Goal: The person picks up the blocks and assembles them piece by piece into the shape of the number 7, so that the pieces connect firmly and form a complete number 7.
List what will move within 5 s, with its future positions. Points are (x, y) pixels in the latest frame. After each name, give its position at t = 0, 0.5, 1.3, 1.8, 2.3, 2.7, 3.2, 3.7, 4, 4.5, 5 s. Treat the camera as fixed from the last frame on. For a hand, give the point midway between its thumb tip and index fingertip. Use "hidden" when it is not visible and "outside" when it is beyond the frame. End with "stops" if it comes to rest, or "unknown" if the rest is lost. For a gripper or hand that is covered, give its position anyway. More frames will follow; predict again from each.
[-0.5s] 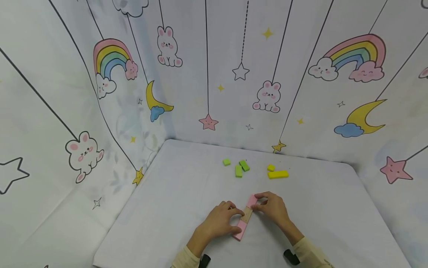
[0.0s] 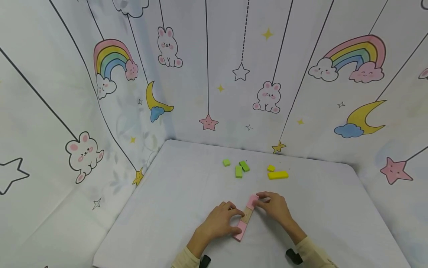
long yellow block: (278, 175) (278, 175) (278, 176) (278, 175) (278, 174) (277, 175) (274, 178) (269, 180) (267, 181) (264, 182) (261, 184)
left hand: (244, 225) (244, 225) (244, 224) (244, 223) (248, 219) stops
right hand: (257, 200) (272, 186) (282, 175) (283, 176) (284, 175) (283, 176) (279, 179) (275, 181) (273, 181) (270, 183) (266, 184)

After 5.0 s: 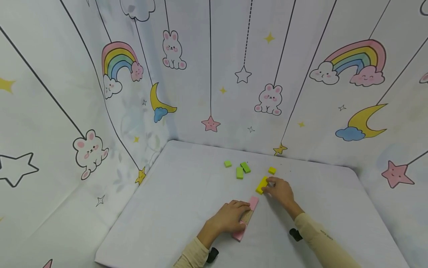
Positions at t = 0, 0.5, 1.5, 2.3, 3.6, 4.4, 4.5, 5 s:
right hand: (267, 186) (265, 188) (263, 189) (263, 191) (263, 190) (267, 182) (269, 179) (277, 174)

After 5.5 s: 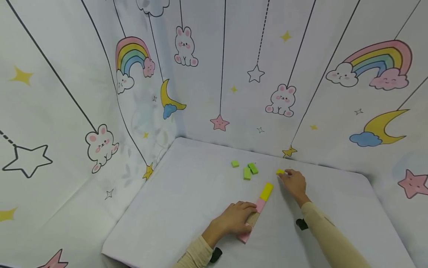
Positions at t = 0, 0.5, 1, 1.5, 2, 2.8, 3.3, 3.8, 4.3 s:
small yellow block: (280, 172) (279, 172) (278, 173) (276, 176) (274, 177) (272, 178) stops
right hand: (285, 174) (284, 174) (283, 175) (281, 178) (279, 178) (277, 179) stops

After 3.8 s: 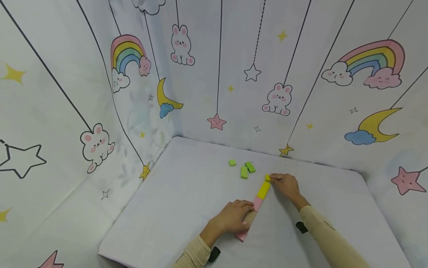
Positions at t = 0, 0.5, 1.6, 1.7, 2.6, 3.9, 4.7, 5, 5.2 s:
left hand: (253, 218) (253, 218) (253, 218) (253, 218) (253, 219) (253, 219) (251, 203) (246, 185) (245, 178)
right hand: (273, 178) (272, 178) (272, 180) (272, 180) (273, 179) (262, 200) stops

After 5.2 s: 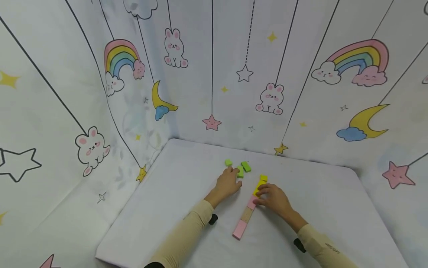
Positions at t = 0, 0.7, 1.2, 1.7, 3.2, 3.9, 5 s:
green rectangular block: (240, 172) (241, 170) (242, 171) (242, 172) (250, 176) (252, 176) (254, 177)
left hand: (241, 177) (240, 173) (238, 173) (241, 173) (248, 177) (251, 177) (253, 178)

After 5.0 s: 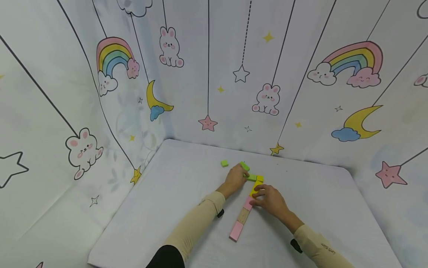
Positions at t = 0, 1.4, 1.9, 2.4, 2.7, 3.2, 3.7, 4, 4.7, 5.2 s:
left hand: (249, 179) (249, 178) (249, 178) (249, 178) (248, 170) (246, 170) (244, 171) (243, 170) (240, 171) (239, 172)

